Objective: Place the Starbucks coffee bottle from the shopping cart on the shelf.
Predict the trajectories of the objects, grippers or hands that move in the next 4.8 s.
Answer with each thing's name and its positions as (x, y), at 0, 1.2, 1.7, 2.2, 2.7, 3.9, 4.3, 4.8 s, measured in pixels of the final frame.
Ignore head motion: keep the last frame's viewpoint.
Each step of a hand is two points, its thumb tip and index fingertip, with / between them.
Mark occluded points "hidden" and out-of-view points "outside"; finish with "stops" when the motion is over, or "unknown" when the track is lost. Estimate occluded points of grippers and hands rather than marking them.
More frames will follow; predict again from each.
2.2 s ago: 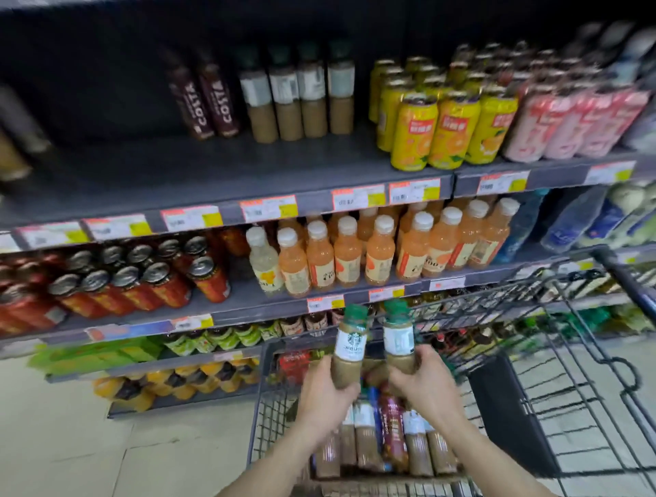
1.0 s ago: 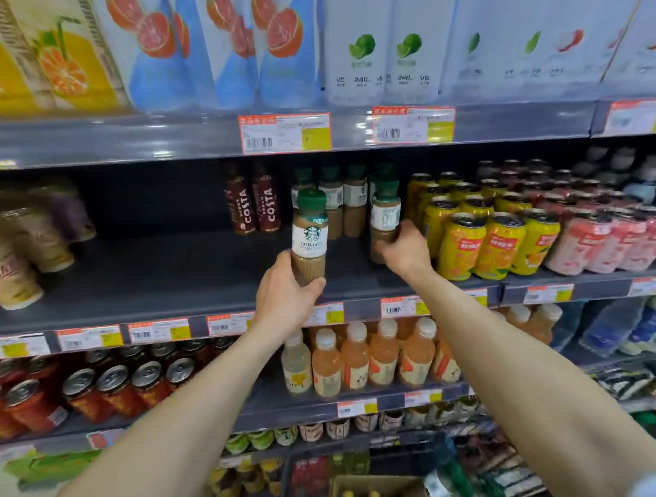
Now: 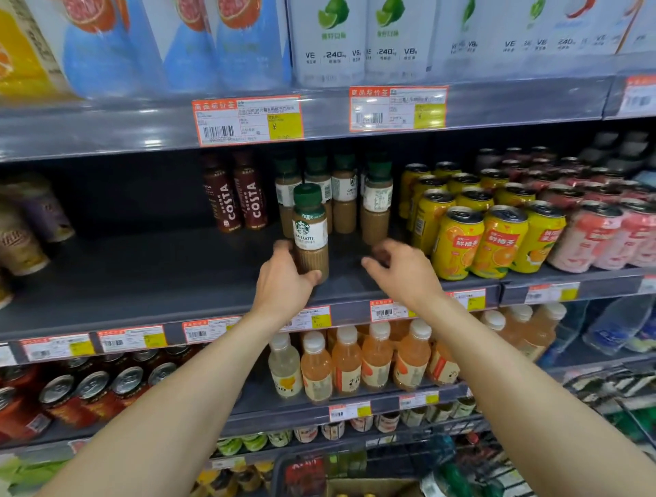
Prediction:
Starbucks coffee bottle with green cap: (311, 233) (346, 205) stops
Starbucks coffee bottle with green cap: hidden hidden (429, 494) (429, 494) (429, 494) (409, 494) (375, 474) (291, 401)
Starbucks coffee bottle with green cap: hidden hidden outside outside outside outside outside (383, 462)
left hand: (319, 272)/(298, 247) (350, 238)/(330, 222) (333, 389)/(328, 372) outside outside outside/(407, 474) outside/(373, 452) (311, 414)/(285, 365)
right hand: (364, 259)/(374, 253) (357, 314)/(373, 282) (373, 333)/(381, 296) outside outside outside/(517, 496) outside/(491, 481) (378, 400)/(397, 371)

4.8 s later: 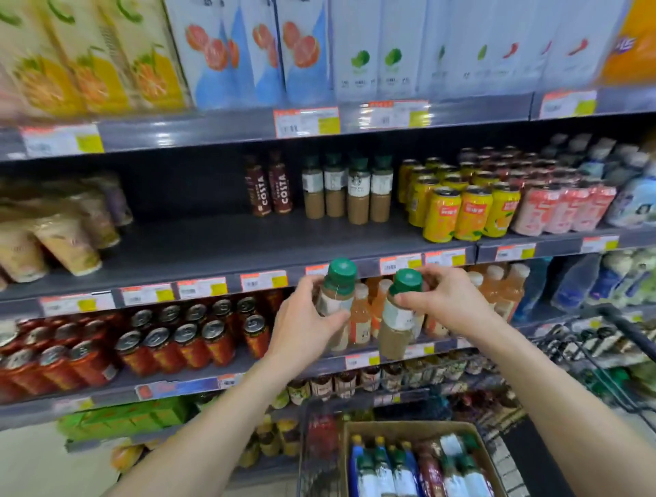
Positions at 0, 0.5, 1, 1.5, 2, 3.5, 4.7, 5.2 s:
Starbucks coffee bottle with green cap: (335, 304) (313, 212) (310, 211) (311, 203) (313, 195) stops
Starbucks coffee bottle with green cap: (399, 314) (366, 210) (358, 205) (355, 205) (355, 206) (337, 184) stops
left hand: (348, 313)/(331, 281) (324, 213)/(305, 194) (325, 237)/(304, 221) (321, 228)/(305, 217) (322, 220)/(302, 210) (339, 278)/(332, 266) outside outside
right hand: (392, 298)/(404, 283) (357, 196)/(364, 182) (350, 195)/(355, 183) (343, 236)/(360, 228) (343, 238)/(363, 228) (344, 237)/(353, 241) (474, 492)/outside outside

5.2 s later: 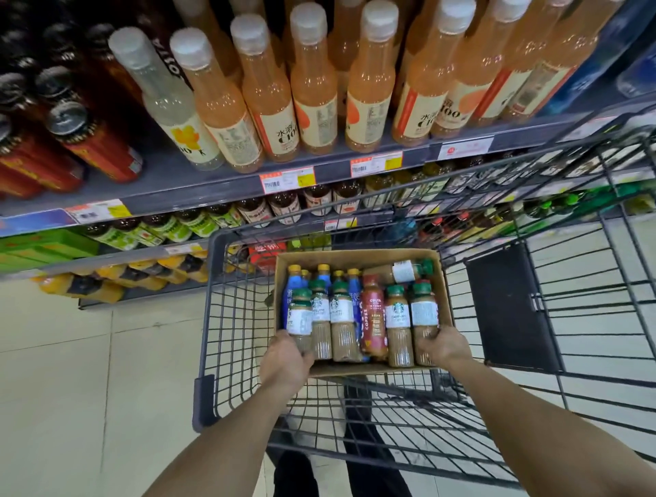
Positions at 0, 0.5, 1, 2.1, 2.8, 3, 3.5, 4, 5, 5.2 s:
Starbucks coffee bottle with green cap: (299, 323) (271, 290) hidden hidden hidden hidden outside outside hidden hidden
Starbucks coffee bottle with green cap: (424, 320) (397, 274) (224, 92) outside outside outside outside stops
left hand: (309, 349)/(290, 342) (297, 317)/(278, 293) (132, 186)/(83, 103) outside outside outside outside outside (297, 311)/(293, 297) (306, 328)/(295, 322)
right hand: (417, 338)/(428, 346) (384, 305)/(401, 296) (252, 191)/(292, 142) outside outside outside outside outside (381, 286)/(392, 266) (393, 325)/(402, 315)

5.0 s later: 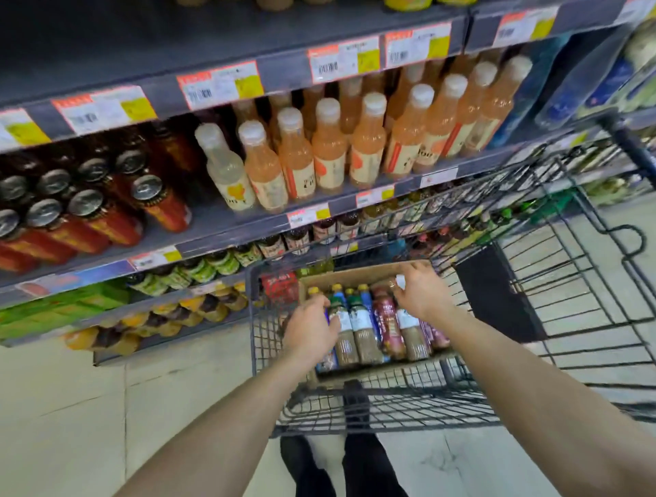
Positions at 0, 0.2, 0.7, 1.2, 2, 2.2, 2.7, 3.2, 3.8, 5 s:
Starbucks coffee bottle with green cap: (343, 333) (343, 333) (341, 322) (335, 321) (283, 166) (245, 83) outside outside outside outside
Starbucks coffee bottle with green cap: (411, 330) (411, 330) (408, 323) (414, 315) (350, 179) (329, 103) outside outside outside outside
left hand: (336, 314)/(329, 305) (339, 333)/(328, 330) (356, 342)/(339, 342) (352, 343)/(334, 339) (304, 216)/(272, 182) (273, 150)/(229, 105) outside outside (190, 3)/outside outside
right hand: (396, 287)/(402, 271) (408, 321)/(413, 313) (406, 331)/(416, 338) (409, 332)/(419, 332) (342, 208)/(355, 186) (318, 141)/(337, 110) outside outside (211, 5)/outside outside/(271, 2)

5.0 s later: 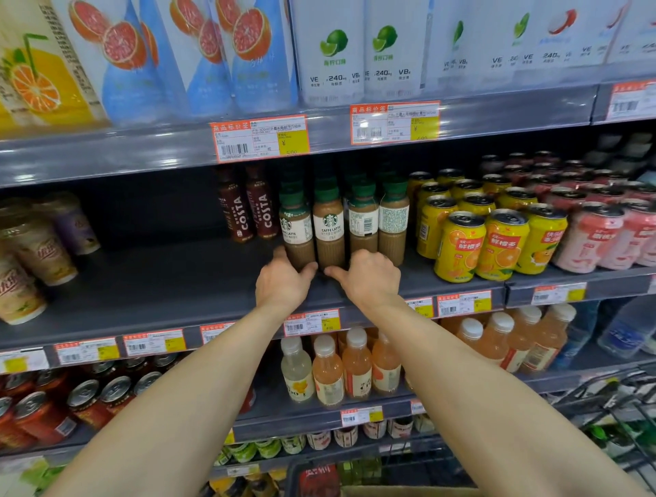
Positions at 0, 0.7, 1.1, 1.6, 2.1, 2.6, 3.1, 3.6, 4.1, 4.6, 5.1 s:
Starbucks coffee bottle with green cap: outside outside outside outside outside outside outside (331, 431) (310, 315) (298, 245) (294, 248)
Starbucks coffee bottle with green cap: outside outside outside outside outside outside (490, 496) (435, 463) (403, 313) (347, 247) (338, 246)
left hand: (314, 261)/(289, 254) (343, 389)/(340, 365) outside outside outside outside outside (338, 491)/(322, 428) (324, 364)/(295, 319) (313, 277)/(293, 250) (313, 279)/(288, 257)
right hand: (324, 266)/(353, 268) (376, 350)/(386, 343) (463, 496)/(466, 482) outside outside outside (495, 495)/(507, 469) (433, 435)/(453, 401) (397, 278)/(417, 254) (335, 217)/(352, 190) (329, 219)/(343, 195)

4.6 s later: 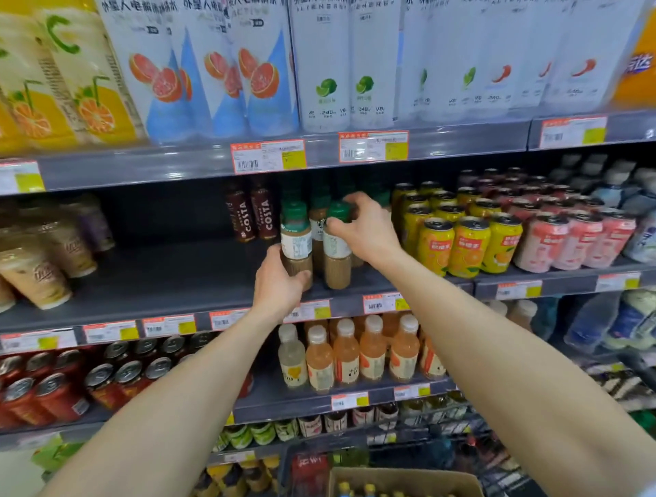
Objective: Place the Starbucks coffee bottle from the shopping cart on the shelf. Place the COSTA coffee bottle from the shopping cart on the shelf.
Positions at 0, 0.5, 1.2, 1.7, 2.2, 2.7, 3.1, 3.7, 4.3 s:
Starbucks coffee bottle with green cap: (296, 244) (293, 247) (307, 245) (353, 242) stops
Starbucks coffee bottle with green cap: (337, 246) (330, 246) (336, 242) (385, 239) stops
left hand: (308, 271)/(292, 248) (308, 274)/(287, 255) (320, 273)/(301, 256) (363, 270)/(346, 252) (354, 271)/(331, 245) (368, 416)/(363, 399) outside outside outside
right hand: (328, 220)/(342, 198) (323, 222)/(335, 202) (330, 266)/(349, 257) (378, 266)/(394, 255) (386, 271)/(404, 249) (410, 393)/(412, 376) outside outside outside

